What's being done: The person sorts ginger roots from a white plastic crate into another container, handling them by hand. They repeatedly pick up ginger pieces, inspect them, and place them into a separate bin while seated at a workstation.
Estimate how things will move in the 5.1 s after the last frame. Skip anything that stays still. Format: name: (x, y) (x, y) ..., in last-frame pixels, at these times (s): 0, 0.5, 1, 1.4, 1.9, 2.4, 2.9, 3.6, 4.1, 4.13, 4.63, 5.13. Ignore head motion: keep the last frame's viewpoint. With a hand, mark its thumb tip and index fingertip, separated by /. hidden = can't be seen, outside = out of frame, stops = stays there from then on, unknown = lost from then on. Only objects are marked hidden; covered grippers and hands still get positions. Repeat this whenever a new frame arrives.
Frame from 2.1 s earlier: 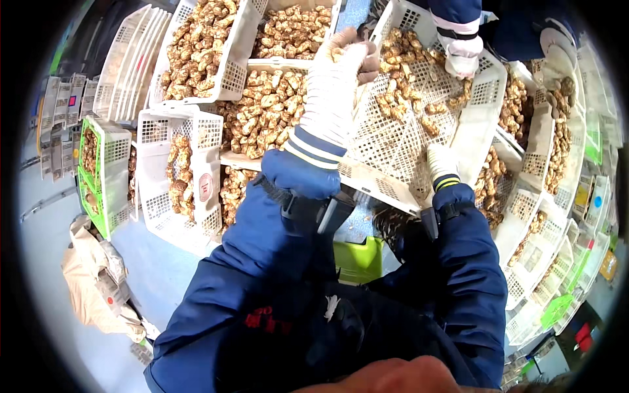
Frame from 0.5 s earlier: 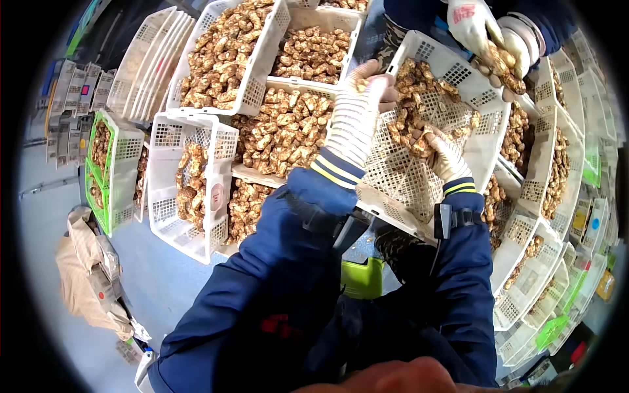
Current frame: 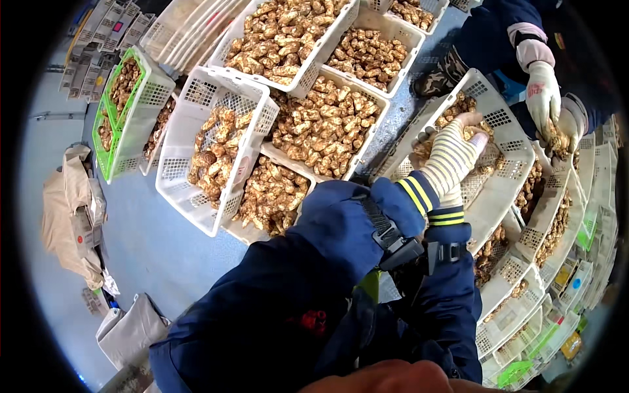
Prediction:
handful of plump ginger pieces: (442, 112) (450, 115) (458, 118) (464, 158) (470, 206) (471, 208) (468, 215) (467, 213) (465, 212) (465, 212) (478, 188) (482, 190)
brown ginger piece: (423, 149) (356, 134) hidden hidden hidden hidden hidden hidden hidden hidden hidden hidden
left hand: (482, 137)/(479, 120) (483, 129)/(478, 113) (465, 111)/(457, 95) (476, 145)/(475, 134) (486, 202)/(490, 196) (486, 203)/(491, 198) (483, 211)/(485, 208) (483, 208)/(484, 206) (480, 207)/(481, 204) (481, 207)/(481, 204) (487, 177)/(492, 171) (491, 178)/(496, 169)
right hand: (445, 149)/(437, 139) (355, 130)/(354, 117) (385, 161)/(379, 142) (476, 203)/(474, 192) (490, 199)/(488, 186) (491, 197)/(495, 188) (496, 203)/(493, 192) (495, 202)/(493, 191) (494, 203)/(491, 193) (494, 203)/(492, 192) (506, 208)/(494, 197) (467, 213)/(462, 202)

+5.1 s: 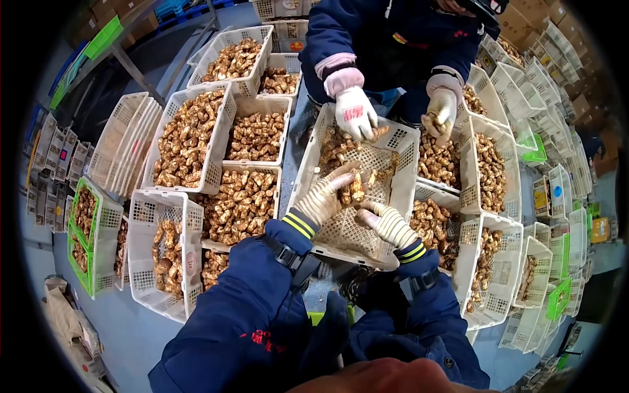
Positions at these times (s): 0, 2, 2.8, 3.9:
handful of plump ginger pieces: (352, 189) (355, 191) (322, 169) (275, 150)
left hand: (349, 176)/(358, 166) (362, 204)/(360, 176) (312, 146)/(328, 145) (261, 133)/(271, 123)
right hand: (361, 213)/(357, 209) (373, 190)/(372, 181) (405, 182)/(414, 167) (348, 188)/(355, 180)

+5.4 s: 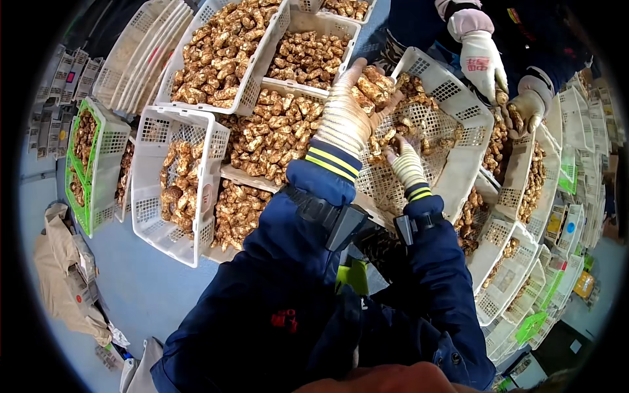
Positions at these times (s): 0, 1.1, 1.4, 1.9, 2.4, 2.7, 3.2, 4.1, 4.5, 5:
handful of plump ginger pieces: (372, 88) (370, 92) (378, 95) (371, 94) (392, 95) (387, 91) (391, 94) (381, 96) (382, 96) (390, 98)
small ginger piece: (389, 139) (377, 141) (402, 133) (461, 157) (473, 186) (472, 184) (488, 218) hidden hidden hidden
left hand: (360, 64)/(371, 66) (363, 68)/(374, 68) (363, 70)/(374, 70) (364, 68)/(373, 69) (371, 69)/(392, 66) (370, 68)/(398, 64) (380, 68)/(401, 63) (376, 73)/(387, 75) (373, 74)/(385, 78) (381, 79)/(393, 80)
right hand: (388, 151)/(398, 135) (380, 149)/(386, 142) (397, 132)/(400, 126) (452, 156)/(455, 154) (464, 184)/(467, 174) (468, 187)/(469, 174) (493, 220)/(489, 212) (478, 240)/(484, 232) (433, 145)/(435, 137) (415, 151)/(419, 140)

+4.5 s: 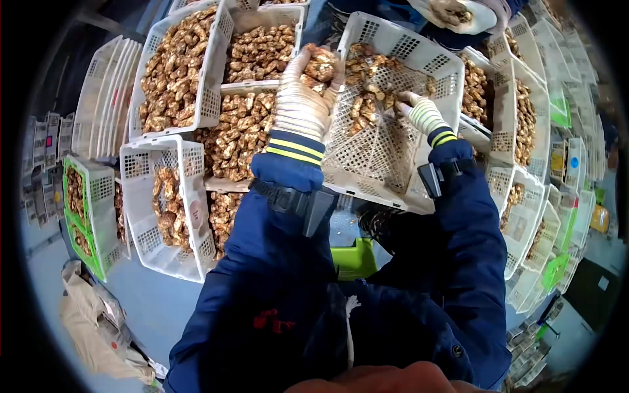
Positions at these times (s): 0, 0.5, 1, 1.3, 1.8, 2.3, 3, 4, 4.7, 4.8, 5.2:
handful of plump ginger pieces: (318, 69) (326, 68) (322, 72) (318, 70) (317, 72) (317, 69) (330, 79) (333, 80) (323, 78) stops
handful of slender ginger pieces: hidden hidden hidden (409, 90) (382, 116) (385, 107) hidden (372, 77) (400, 109) (407, 114) (450, 149)
left hand: (302, 50)/(317, 50) (311, 53)/(325, 49) (307, 56)/(318, 53) (299, 54)/(312, 53) (303, 54)/(316, 52) (299, 53)/(311, 51) (312, 64)/(325, 63) (319, 64)/(331, 64) (311, 61)/(318, 59) stops
right hand: (400, 104)/(401, 95) (386, 114)/(388, 103) (359, 112)/(356, 106) (399, 96)/(409, 88) (381, 125)/(392, 116) (379, 107)/(379, 108) (366, 63)/(388, 58) (362, 79)/(372, 70) (405, 107)/(392, 103) (414, 116)/(401, 108) (466, 153)/(443, 132)

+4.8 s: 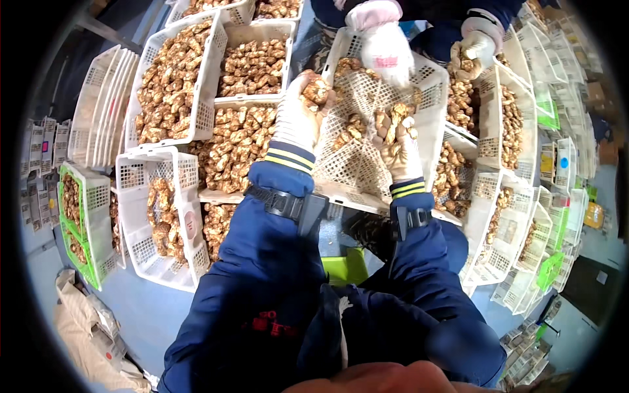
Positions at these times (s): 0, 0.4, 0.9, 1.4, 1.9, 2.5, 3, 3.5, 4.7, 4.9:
handful of slender ginger pieces: (396, 126) (436, 158) (424, 154) (412, 153) (408, 151) (410, 151) (408, 151) (479, 203) hidden hidden
handful of dark ginger pieces: hidden hidden hidden hidden hidden hidden hidden (413, 112) (411, 108) (410, 93)
right hand: (403, 127)/(391, 120) (452, 160)/(430, 141) (436, 157)/(417, 142) (417, 155)/(406, 145) (411, 155)/(403, 145) (401, 156)/(401, 143) (394, 158)/(403, 146) (471, 207)/(476, 200) (419, 113)/(419, 103) (411, 108)/(407, 98)

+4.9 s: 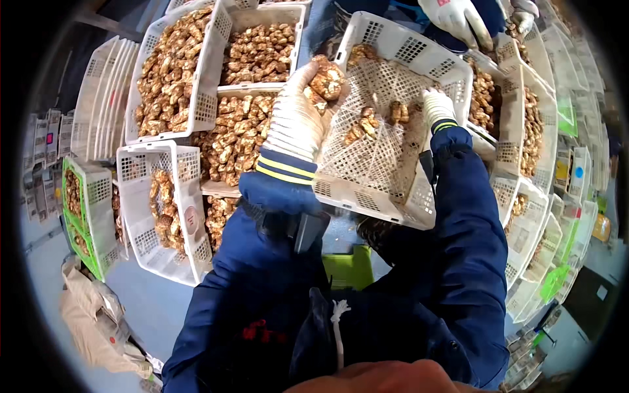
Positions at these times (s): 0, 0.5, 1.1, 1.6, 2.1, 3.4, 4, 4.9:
handful of plump ginger pieces: (324, 84) (317, 83) (332, 96) (334, 95) (338, 93) (326, 103) (221, 168) hidden
handful of dark ginger pieces: (430, 90) (408, 95) (356, 56) (359, 66) (378, 120) (470, 241) (428, 251) (474, 270)
left hand: (310, 65)/(322, 65) (302, 64)/(317, 63) (315, 79)/(331, 75) (315, 79)/(330, 77) (313, 72)/(326, 71) (278, 92)/(310, 79) (197, 163)/(208, 155) (428, 161)/(429, 132)
right hand: (429, 104)/(425, 93) (408, 96)/(414, 88) (350, 64)/(356, 57) (359, 72)/(364, 63) (366, 119)/(372, 109) (467, 147)/(448, 142) (443, 146)/(424, 149) (438, 175)/(435, 156)

